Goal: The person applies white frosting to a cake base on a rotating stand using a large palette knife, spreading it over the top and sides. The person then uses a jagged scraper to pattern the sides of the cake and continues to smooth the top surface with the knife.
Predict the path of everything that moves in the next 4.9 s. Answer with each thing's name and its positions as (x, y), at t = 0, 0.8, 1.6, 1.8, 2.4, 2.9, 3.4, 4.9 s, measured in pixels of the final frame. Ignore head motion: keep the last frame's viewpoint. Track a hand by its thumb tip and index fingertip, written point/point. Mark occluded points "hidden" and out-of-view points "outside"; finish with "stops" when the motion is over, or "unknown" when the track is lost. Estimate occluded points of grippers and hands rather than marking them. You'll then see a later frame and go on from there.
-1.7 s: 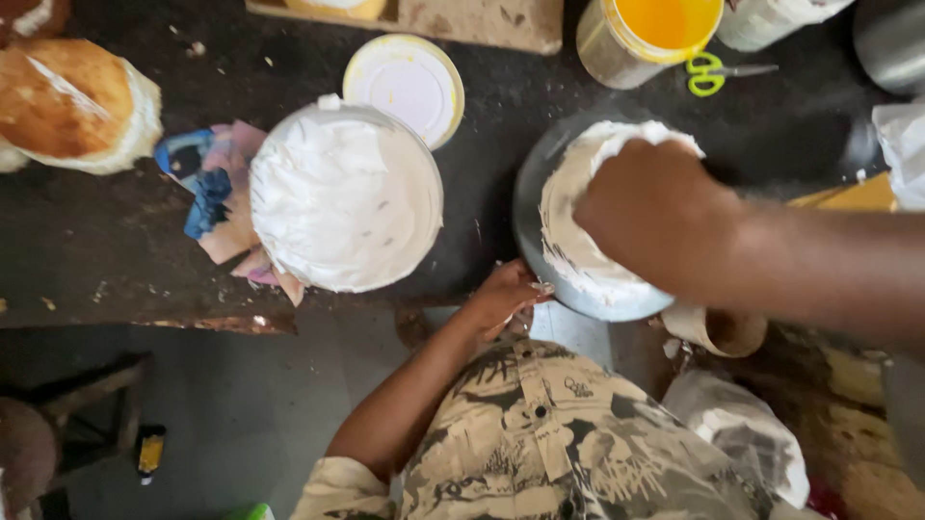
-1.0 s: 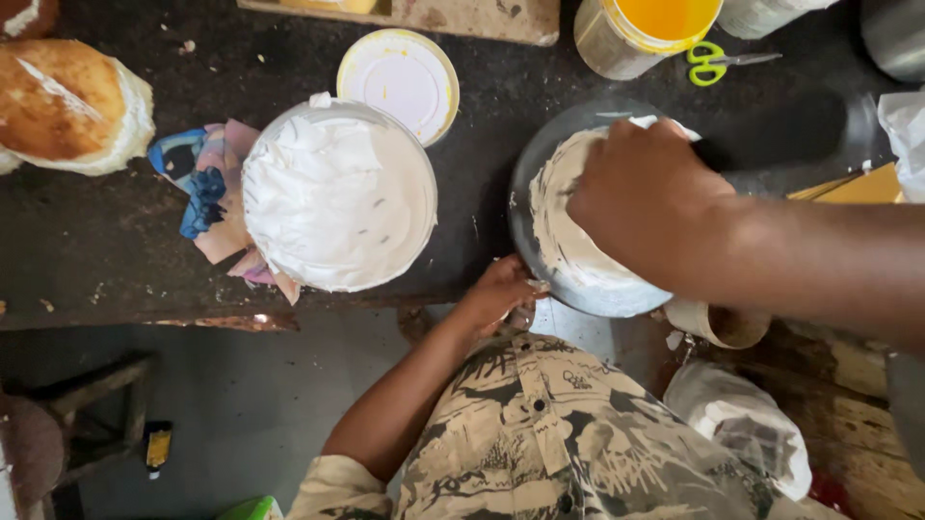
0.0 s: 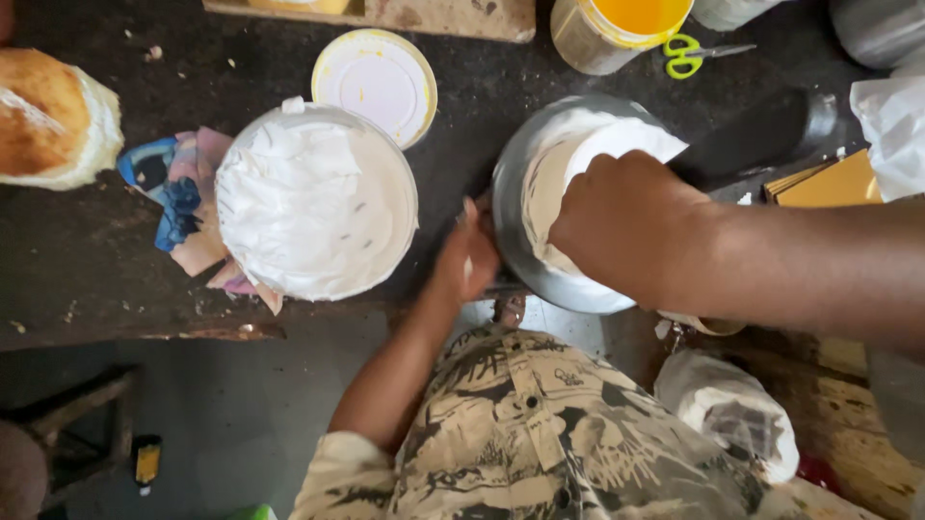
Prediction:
large palette knife with black handle: (691, 168) (675, 171) (664, 171) (671, 171) (678, 176) (678, 175) (671, 176) (676, 162)
left hand: (481, 208)/(507, 205) (510, 242)/(518, 235) (506, 249)/(519, 236) (494, 232)/(508, 213) (504, 243)/(514, 225) (516, 252)/(522, 237) (524, 269)/(529, 249) (487, 199)/(502, 177)

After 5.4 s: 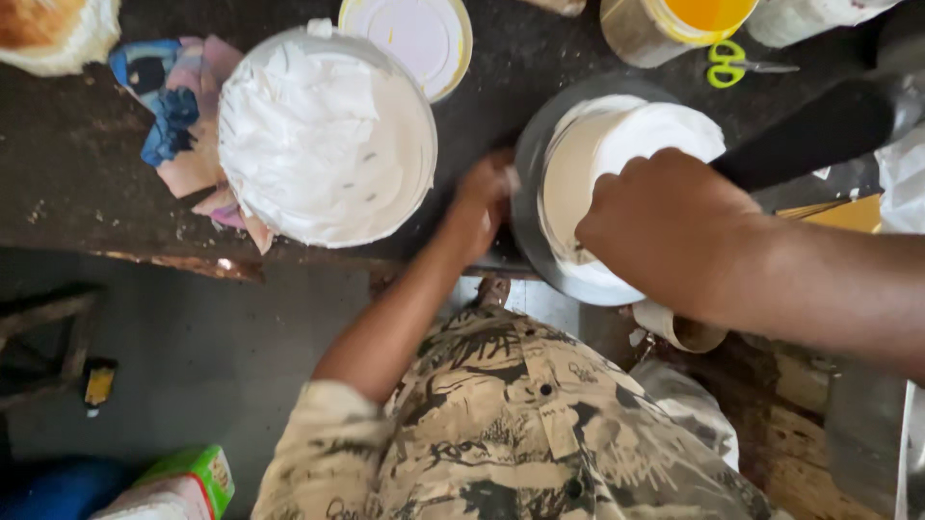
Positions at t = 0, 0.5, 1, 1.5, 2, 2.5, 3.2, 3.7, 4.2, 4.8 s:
large palette knife with black handle: (731, 170) (750, 171) (438, 225) (837, 268) (702, 229) (683, 250) (446, 230) (445, 259) (248, 138) (279, 123)
round white frosted cake: (633, 178) (621, 185) (638, 206) (668, 198) (671, 203) (667, 200) (624, 198) (624, 198) (624, 198) (686, 208)
grey rotating cake stand: (617, 192) (605, 191) (609, 209) (640, 205) (649, 214) (639, 212) (600, 203) (600, 203) (600, 203) (659, 209)
left hand: (520, 211)/(531, 185) (478, 206)/(511, 188) (386, 274)/(398, 234) (520, 187)/(518, 177) (513, 167)/(518, 167) (498, 268)/(507, 248) (477, 267)/(510, 268) (336, 265)/(353, 232) (407, 268)/(428, 250) (491, 219)/(499, 211)
right hand: (697, 308)/(640, 248) (655, 254)/(642, 250) (448, 272)/(433, 235) (833, 324)/(882, 276) (730, 258)/(740, 216) (715, 284)/(718, 245) (497, 296)/(474, 251) (465, 317)/(440, 272) (307, 236)/(249, 171) (845, 284)/(875, 260)

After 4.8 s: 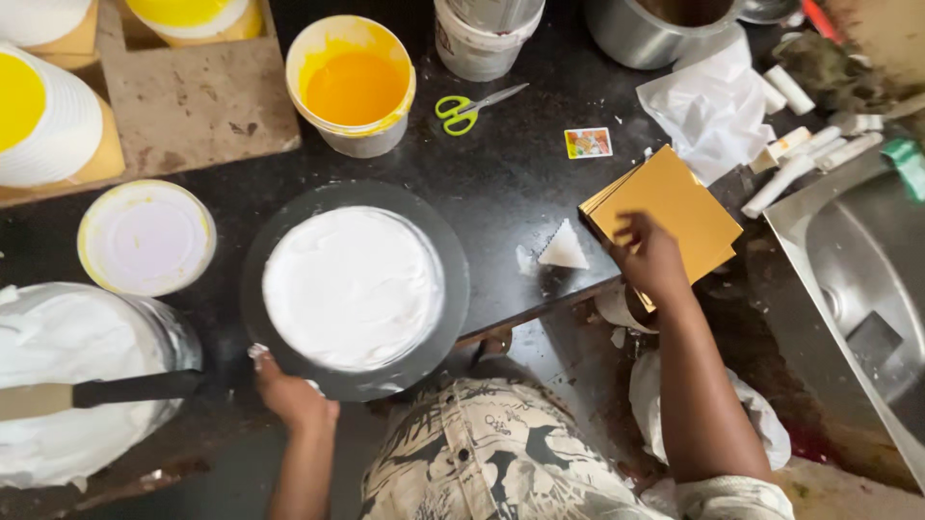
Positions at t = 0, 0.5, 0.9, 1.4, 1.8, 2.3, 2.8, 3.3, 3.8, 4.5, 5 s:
white triangular jagged scraper: (564, 248) (560, 244) (496, 215) (97, 434) (169, 453) (343, 399) (448, 224) (430, 262) (428, 281) (422, 294) (415, 291)
round white frosted cake: (353, 287) (351, 259) (242, 341) (242, 341) (242, 341) (267, 311) (315, 260) (329, 274) (335, 265) (330, 266) (336, 244)
grey rotating cake stand: (356, 290) (358, 263) (266, 333) (266, 333) (266, 333) (282, 311) (325, 267) (338, 278) (342, 270) (333, 277) (334, 257)
left hand: (266, 353)/(285, 336) (276, 350)/(301, 343) (172, 374)/(192, 356) (124, 483)/(146, 481) (79, 510)/(117, 490) (276, 334)/(296, 317) (239, 244)/(253, 244) (299, 351)/(283, 342) (322, 351)/(335, 338) (344, 339)/(350, 337) (399, 360)/(406, 359)
right hand: (599, 247)/(611, 215) (560, 260)/(574, 239) (519, 232)/(521, 221) (188, 415)/(120, 425) (227, 431)/(174, 430) (392, 419)/(381, 413) (484, 250)/(479, 230) (452, 293)/(447, 273) (440, 318)/(436, 296) (434, 330)/(430, 310) (432, 332)/(427, 311)

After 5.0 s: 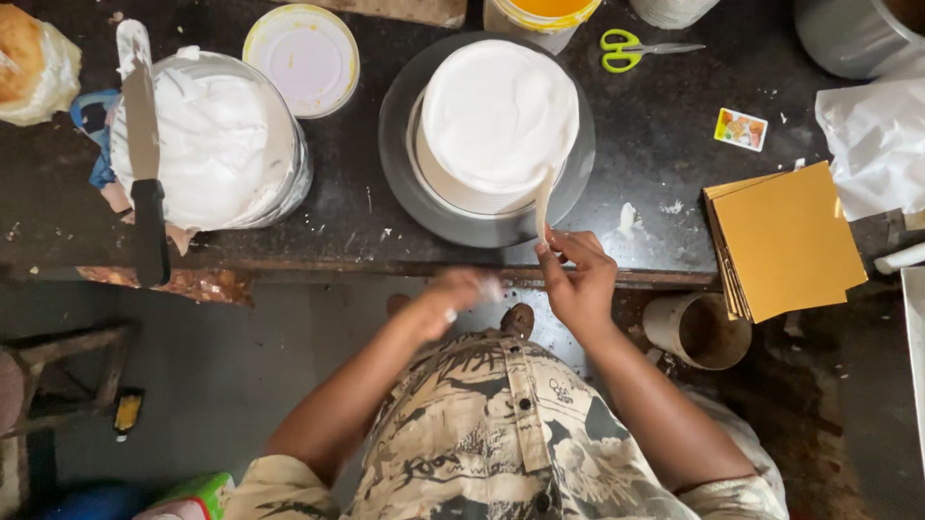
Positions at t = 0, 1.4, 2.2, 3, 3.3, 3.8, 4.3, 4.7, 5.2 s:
white triangular jagged scraper: (543, 204) (539, 215) (298, 227) (618, 151) (588, 154) (558, 198) (551, 206) (544, 205) (543, 204)
round white frosted cake: (499, 124) (487, 130) (442, 141) (468, 135) (491, 128) (496, 132) (490, 137) (484, 133) (479, 125)
grey rotating cake stand: (486, 140) (480, 152) (431, 158) (459, 149) (482, 141) (490, 149) (483, 152) (477, 151) (468, 146)
left hand: (477, 278)/(481, 280) (445, 254)/(448, 252) (317, 288)/(321, 261) (378, 115)/(401, 123) (395, 96)/(412, 117) (410, 239)/(412, 228) (443, 253)/(459, 257) (473, 294)/(474, 278) (403, 217)/(404, 213)
right hand: (541, 249)/(544, 229) (542, 254)/(545, 233) (366, 249)/(326, 234) (627, 187)/(625, 172) (602, 189)/(604, 174) (555, 234)/(565, 208) (547, 239)/(557, 214) (540, 245)/(548, 218) (535, 243)/(545, 218)

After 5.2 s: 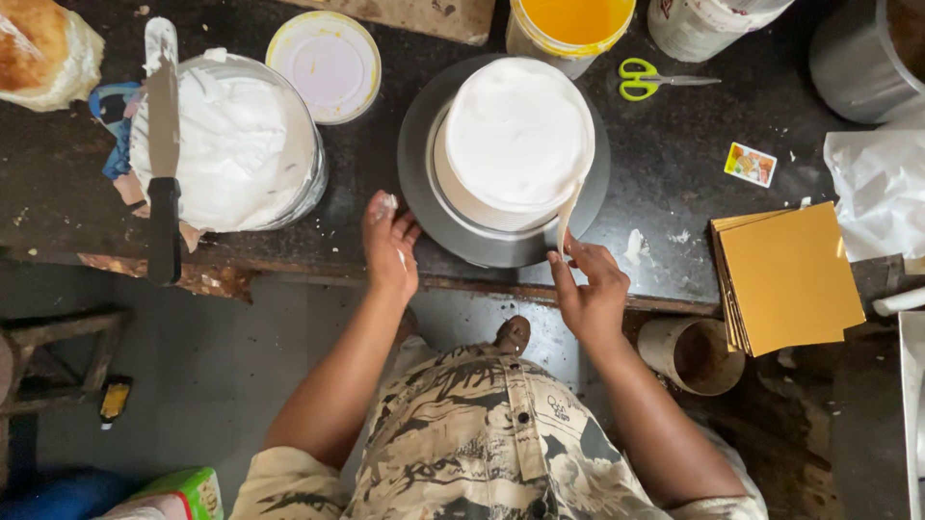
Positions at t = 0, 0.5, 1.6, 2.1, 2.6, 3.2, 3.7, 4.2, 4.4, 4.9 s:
white triangular jagged scraper: (565, 220) (570, 221) (572, 227) (566, 232) (581, 233) (581, 231) (588, 228) (582, 228) (587, 226) (558, 269)
left hand: (419, 222)/(420, 217) (482, 280)/(485, 276) (450, 251)/(457, 255) (454, 265)/(466, 256) (421, 197)/(438, 204) (455, 282)/(455, 266) (401, 123)/(403, 131) (499, 331)/(500, 298) (455, 294)/(452, 269) (433, 283)/(436, 267)
right hand: (554, 258)/(566, 233) (557, 262)/(567, 236) (559, 265)/(567, 240) (552, 266)/(563, 240) (555, 265)/(565, 242) (549, 265)/(559, 237) (553, 265)/(563, 237) (558, 263)/(569, 240) (559, 261)/(568, 236) (574, 299)/(575, 284)

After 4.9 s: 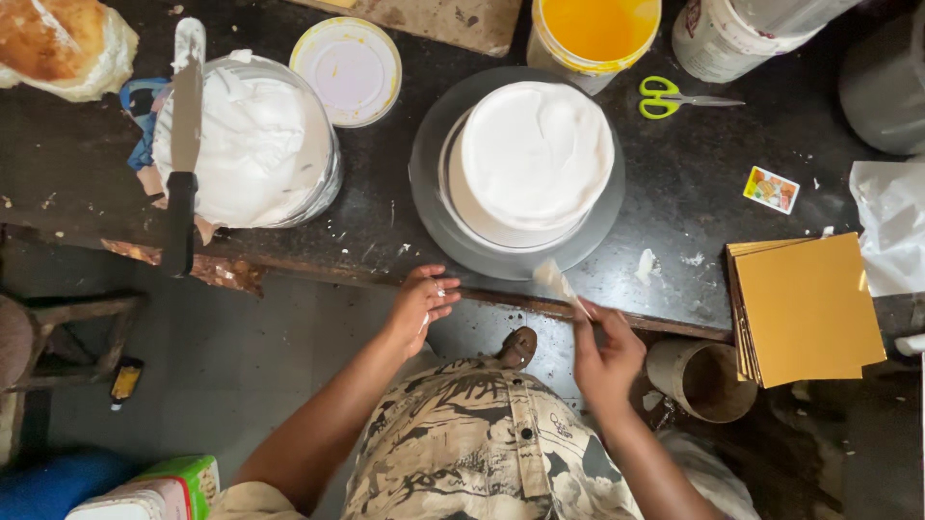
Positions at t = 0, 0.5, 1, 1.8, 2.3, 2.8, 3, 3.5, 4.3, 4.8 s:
large palette knife with black handle: (185, 146) (185, 146) (172, 125) (238, 169) (160, 238) (250, 185) (242, 198) (184, 229) (237, 214) (187, 200)
white triangular jagged scraper: (558, 285) (323, 234) (279, 265) (322, 224) stops
round white frosted cake: (532, 162) (500, 158) stops
grey rotating cake stand: (517, 173) (488, 175) stops
left hand: (436, 286)/(441, 271) (255, 291)/(271, 282) (189, 218)/(163, 215) (253, 316)/(234, 280) (211, 346)/(195, 334) (248, 322)/(226, 295) (222, 341)/(190, 320) (204, 340)/(207, 343) (224, 329)/(239, 346) (202, 338)/(210, 342)
right hand: (576, 314)/(578, 299) (377, 256)/(349, 239) (320, 274)/(288, 264) (227, 217)/(226, 221) (272, 141)/(258, 124) (177, 207)/(171, 198) (79, 157)/(57, 142) (275, 184)/(251, 158) (192, 278)/(202, 225) (179, 259)/(174, 256)

